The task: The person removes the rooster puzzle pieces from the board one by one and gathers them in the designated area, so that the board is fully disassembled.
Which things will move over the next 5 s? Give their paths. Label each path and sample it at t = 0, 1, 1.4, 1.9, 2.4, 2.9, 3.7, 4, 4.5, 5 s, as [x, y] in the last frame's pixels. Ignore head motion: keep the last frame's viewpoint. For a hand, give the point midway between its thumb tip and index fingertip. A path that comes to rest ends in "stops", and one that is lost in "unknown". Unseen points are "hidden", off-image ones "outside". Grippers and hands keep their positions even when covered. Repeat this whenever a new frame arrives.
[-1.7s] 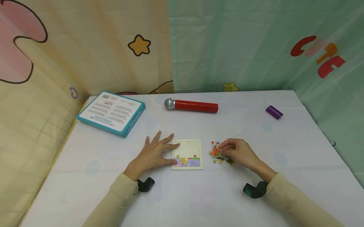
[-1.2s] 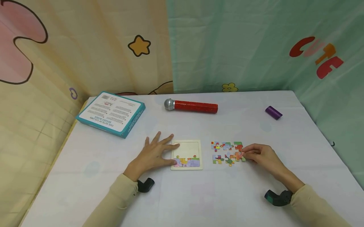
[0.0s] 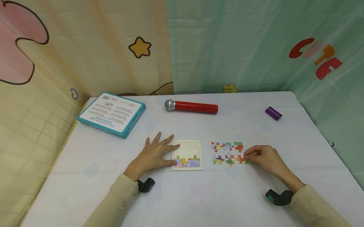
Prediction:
purple and pink corner puzzle piece: [177, 163] [177, 163] [177, 163] [177, 163] [178, 163] [186, 163] [218, 172] stops
right hand: [245, 158] [202, 156] [181, 160] [180, 162] [180, 161] [189, 161] [221, 171] stops

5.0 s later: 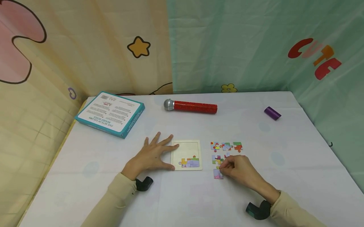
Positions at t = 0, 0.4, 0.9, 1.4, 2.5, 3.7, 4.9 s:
yellow and purple puzzle piece: [186, 163] [186, 163] [186, 163] [185, 163] [191, 163] [231, 173] [232, 174]
right hand: [221, 171] [218, 167] [194, 162] [188, 164] [194, 161] [234, 170] [233, 168]

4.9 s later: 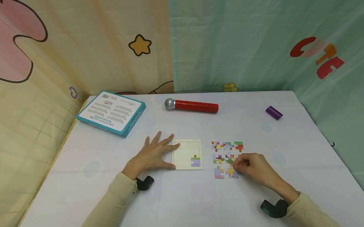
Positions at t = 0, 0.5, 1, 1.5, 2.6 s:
right hand: [234, 168] [213, 159] [196, 157] [195, 159] unknown

